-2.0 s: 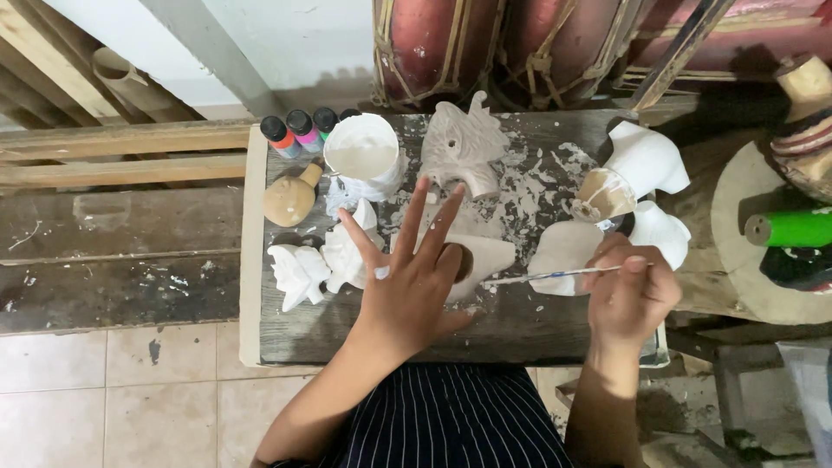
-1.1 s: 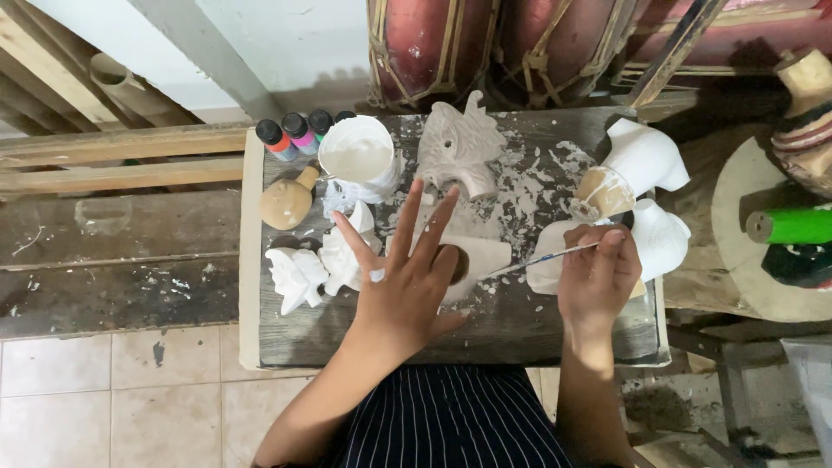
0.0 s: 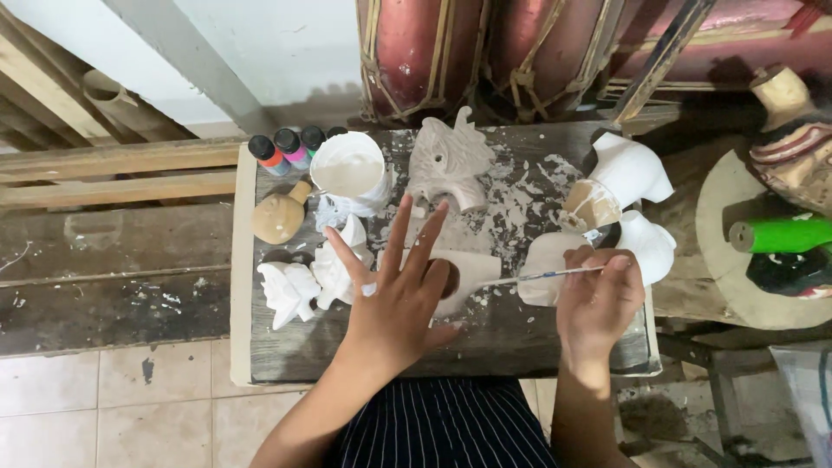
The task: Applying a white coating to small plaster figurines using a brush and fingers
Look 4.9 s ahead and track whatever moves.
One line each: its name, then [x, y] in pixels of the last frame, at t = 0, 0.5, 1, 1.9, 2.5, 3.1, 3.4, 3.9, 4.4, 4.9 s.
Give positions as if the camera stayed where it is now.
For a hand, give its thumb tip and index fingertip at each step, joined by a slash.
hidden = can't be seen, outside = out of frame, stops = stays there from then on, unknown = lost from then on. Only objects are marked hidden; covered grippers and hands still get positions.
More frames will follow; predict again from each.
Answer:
thin blue paintbrush smeared white: [546, 274] [530, 271] [534, 244] [555, 253] [551, 264] [563, 258] [562, 259] [564, 262] [564, 269] [570, 256]
right hand: [623, 264]/[593, 269] [602, 257]/[577, 264] [611, 236]/[583, 241] [618, 243]/[588, 248] [627, 247]/[599, 252] [640, 252]/[608, 253] [639, 249]/[607, 253] [644, 253]/[607, 259] [648, 256]/[613, 264] [644, 249]/[612, 255]

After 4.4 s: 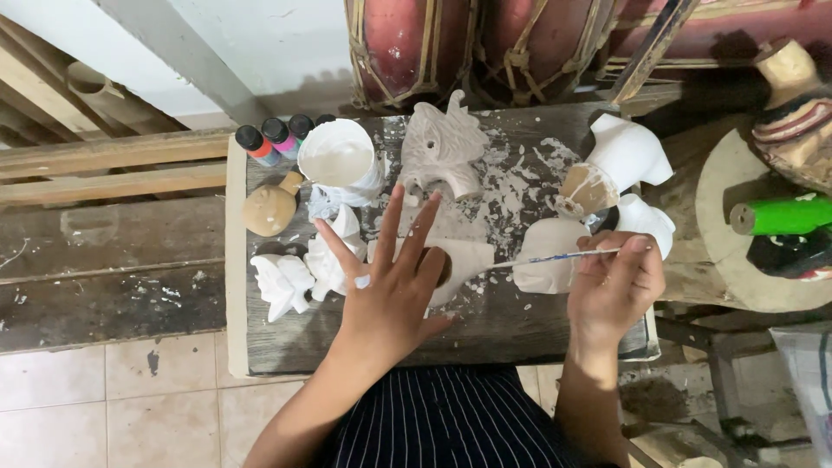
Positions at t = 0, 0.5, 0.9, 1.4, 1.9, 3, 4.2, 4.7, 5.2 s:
thin blue paintbrush smeared white: [556, 257] [563, 244] [564, 240] [564, 236] [542, 243] [531, 246] [540, 249] [542, 234] [532, 232]
left hand: [444, 320]/[426, 270] [441, 321]/[419, 261] [439, 323]/[420, 260] [446, 321]/[422, 264] [448, 317]/[421, 260] [443, 323]/[424, 267] [447, 329]/[427, 272] [444, 336]/[428, 276] [450, 336]/[429, 279]
right hand: [642, 242]/[606, 252] [637, 236]/[605, 243] [646, 239]/[610, 243] [644, 236]/[609, 241] [619, 233]/[588, 239] [606, 229]/[576, 237] [617, 231]/[592, 238] [624, 214]/[591, 225] [611, 212]/[583, 224]

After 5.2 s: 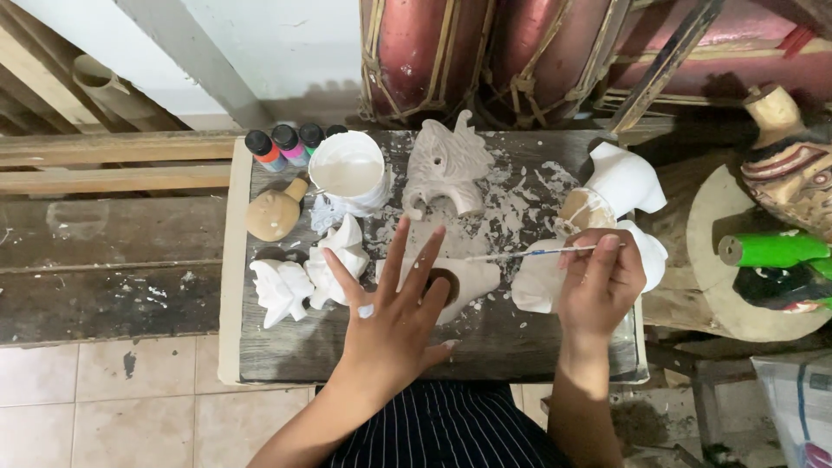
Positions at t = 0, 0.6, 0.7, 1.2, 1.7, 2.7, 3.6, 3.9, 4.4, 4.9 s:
thin blue paintbrush smeared white: [536, 252] [525, 265] [523, 266] [520, 265] [519, 266] [498, 258] [488, 259] [477, 261] [476, 270] [475, 275]
right hand: [614, 238]/[585, 248] [595, 259]/[574, 262] [597, 262]/[573, 265] [596, 262]/[573, 264] [595, 261]/[571, 265] [577, 252]/[552, 255] [565, 249]/[538, 254] [556, 252]/[530, 257] [544, 261]/[520, 266] [545, 270]/[517, 269]

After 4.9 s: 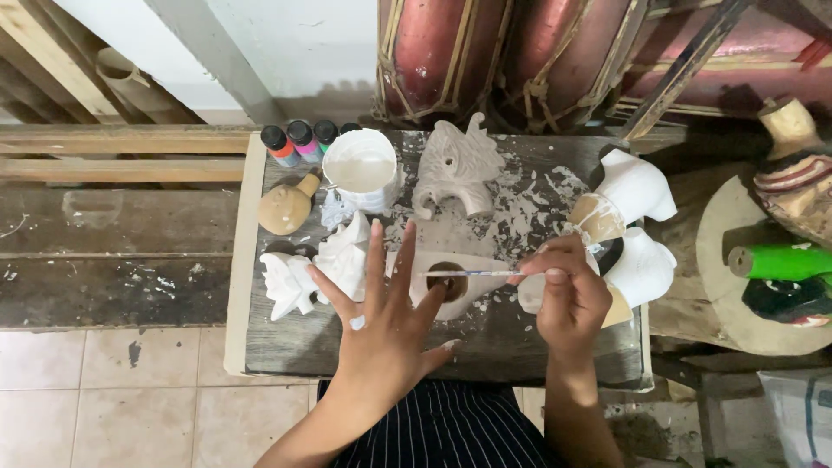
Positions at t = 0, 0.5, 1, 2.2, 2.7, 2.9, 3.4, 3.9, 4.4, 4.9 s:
thin blue paintbrush smeared white: [484, 273] [486, 257] [474, 286] [495, 260] [504, 258] [492, 256] [483, 265] [516, 270] [539, 282] [538, 263]
right hand: [554, 270]/[526, 269] [569, 257]/[541, 259] [536, 276]/[514, 281] [551, 257]/[527, 257] [572, 257]/[545, 257] [569, 256]/[547, 262] [561, 267]/[536, 266] [598, 271]/[568, 272] [620, 276]/[588, 283] [616, 256]/[585, 260]

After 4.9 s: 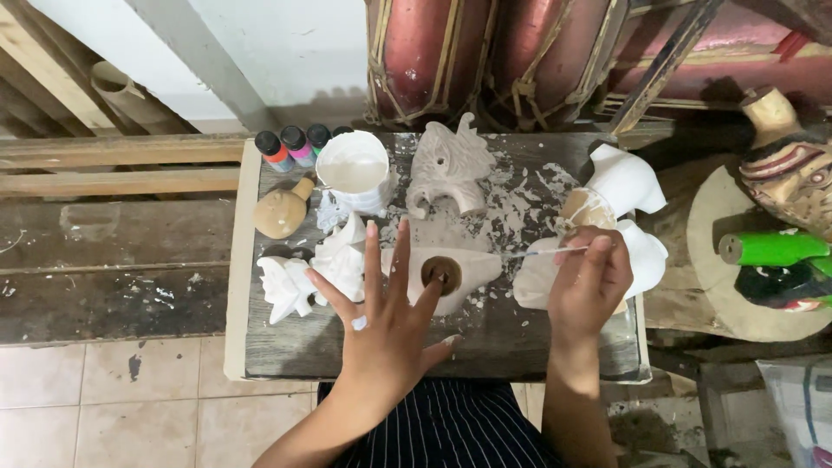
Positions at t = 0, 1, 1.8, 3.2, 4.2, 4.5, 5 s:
thin blue paintbrush smeared white: [530, 254] [561, 257] [642, 280] [661, 286] [662, 305] [662, 308] [666, 315]
white-coated wooden puppet torso with neck hole: [442, 274] [446, 282] [439, 281] [441, 299] [469, 279] [473, 281] [486, 266]
left hand: [447, 348]/[433, 285] [451, 335]/[416, 307] [494, 245]/[472, 238] [462, 289]/[415, 284] [518, 330]/[408, 352] [532, 326]/[411, 345] [438, 377]/[442, 283]
right hand: [605, 242]/[576, 248] [648, 262]/[617, 264] [718, 292]/[683, 288] [748, 300]/[713, 301] [747, 327]/[715, 326] [749, 334]/[719, 332] [758, 345]/[725, 341]

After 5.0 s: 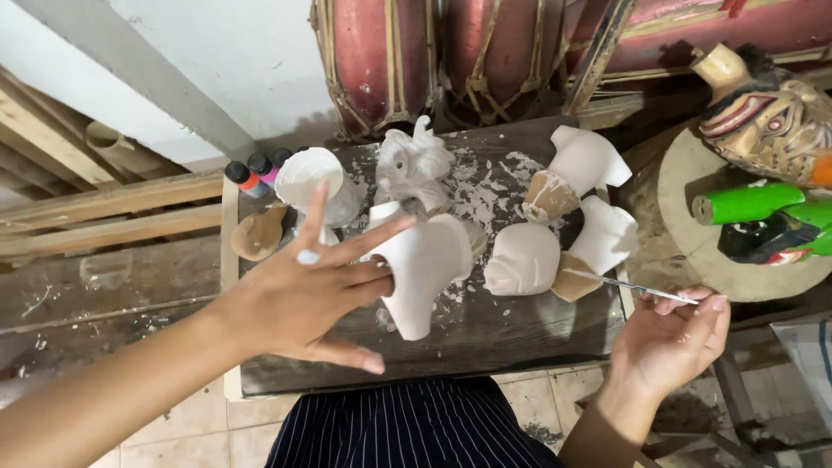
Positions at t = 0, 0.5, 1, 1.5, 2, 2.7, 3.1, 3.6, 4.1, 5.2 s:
thin blue paintbrush smeared white: [629, 286] [505, 281] [505, 267] [510, 235] [328, 168] [317, 178] [306, 170] [476, 212] [453, 268] [444, 294]
left hand: [383, 372]/[391, 282] [388, 370]/[387, 282] [411, 360]/[396, 287] [433, 357]/[410, 282] [424, 338]/[425, 286] [417, 343]/[417, 292] [422, 347]/[401, 304] [424, 350]/[404, 296] [423, 350]/[402, 299] [417, 342]/[396, 296]
right hand: [720, 304]/[691, 305] [594, 303]/[575, 295] [558, 275]/[537, 269] [585, 241]/[557, 240] [374, 141]/[364, 150] [316, 178]/[325, 180] [313, 153]/[312, 171] [521, 193]/[503, 200] [517, 273]/[500, 273] [507, 306]/[489, 298]

